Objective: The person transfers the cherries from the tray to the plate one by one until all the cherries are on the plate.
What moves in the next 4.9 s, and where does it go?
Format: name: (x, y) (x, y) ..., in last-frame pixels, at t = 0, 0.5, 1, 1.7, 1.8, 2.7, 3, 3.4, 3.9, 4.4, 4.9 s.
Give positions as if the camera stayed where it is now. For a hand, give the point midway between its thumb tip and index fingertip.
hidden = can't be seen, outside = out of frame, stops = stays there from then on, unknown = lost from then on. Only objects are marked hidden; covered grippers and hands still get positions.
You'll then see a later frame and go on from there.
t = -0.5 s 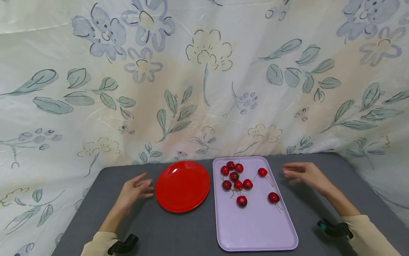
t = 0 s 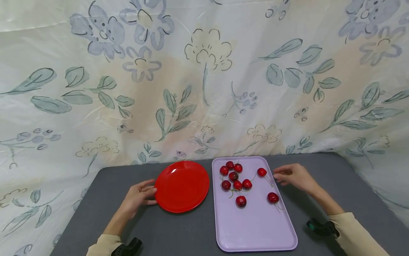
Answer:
red cherry: (261, 172) (261, 172) (261, 172) (261, 171) (261, 171) (250, 157) (238, 156) (222, 160) (207, 162) (194, 158) (182, 166)
right hand: (275, 176) (271, 177) (269, 180) (269, 181) (269, 180) (255, 166) (244, 166) (227, 170) (211, 172) (199, 168) (187, 174)

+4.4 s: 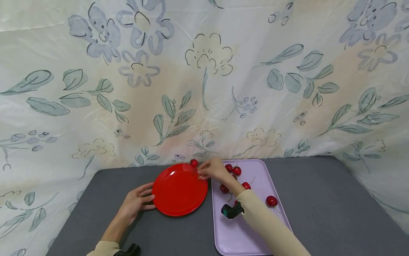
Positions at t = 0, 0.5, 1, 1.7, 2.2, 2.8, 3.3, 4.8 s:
red cherry: (194, 163) (181, 170) (180, 173) stops
red cherry: (246, 186) (246, 186) (246, 186) (246, 186) (246, 186) (246, 186) (246, 186) (238, 181)
right hand: (198, 172) (186, 179) (185, 180) (187, 176) (199, 172) (242, 169) (256, 179) (247, 173)

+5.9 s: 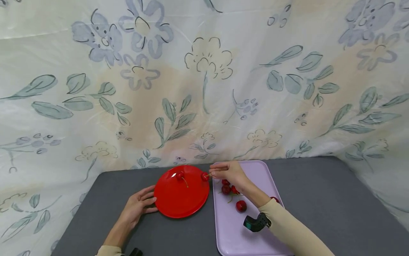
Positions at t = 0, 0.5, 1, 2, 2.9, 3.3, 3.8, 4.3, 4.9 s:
red cherry: (205, 176) (197, 181) (186, 183) stops
right hand: (213, 170) (203, 172) (195, 175) (209, 170) (254, 172) (269, 183) (288, 203) (285, 215) (286, 219)

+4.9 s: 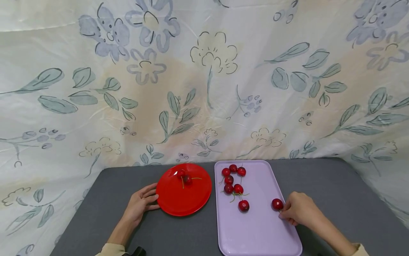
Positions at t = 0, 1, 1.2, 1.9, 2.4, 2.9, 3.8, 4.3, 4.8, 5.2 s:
dark red cherry: (277, 205) (278, 198) (277, 194) (256, 183) (234, 173) (227, 168) (200, 169) (196, 169) (191, 172) (192, 175)
right hand: (284, 219) (287, 210) (284, 205) (265, 187) (244, 177) (237, 172) (210, 170) (204, 170) (198, 174) (203, 171)

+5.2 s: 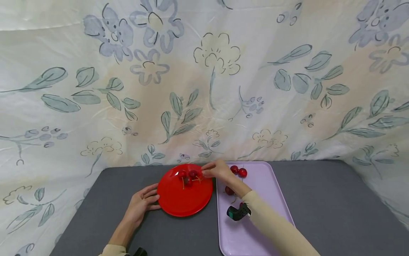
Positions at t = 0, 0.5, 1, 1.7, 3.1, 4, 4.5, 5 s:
red cherry: (239, 190) (239, 190) (239, 190) (239, 190) (239, 188) (226, 177) (205, 179) (196, 182)
right hand: (204, 170) (230, 152) (243, 172) (250, 197) (244, 198) (232, 185) (210, 187) (200, 189)

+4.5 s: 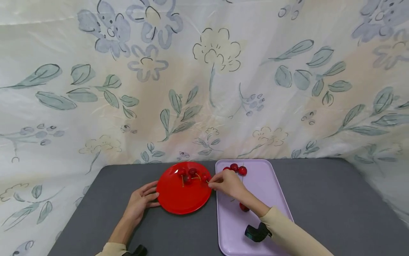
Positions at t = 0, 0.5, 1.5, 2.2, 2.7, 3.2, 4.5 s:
red cherry: (205, 178) (196, 181) stops
red cherry: (243, 207) (243, 207) (243, 207) (243, 207) (246, 205) (236, 200) (195, 192)
right hand: (211, 186) (200, 188) (220, 170) (241, 195) (241, 200) (233, 192) (202, 182)

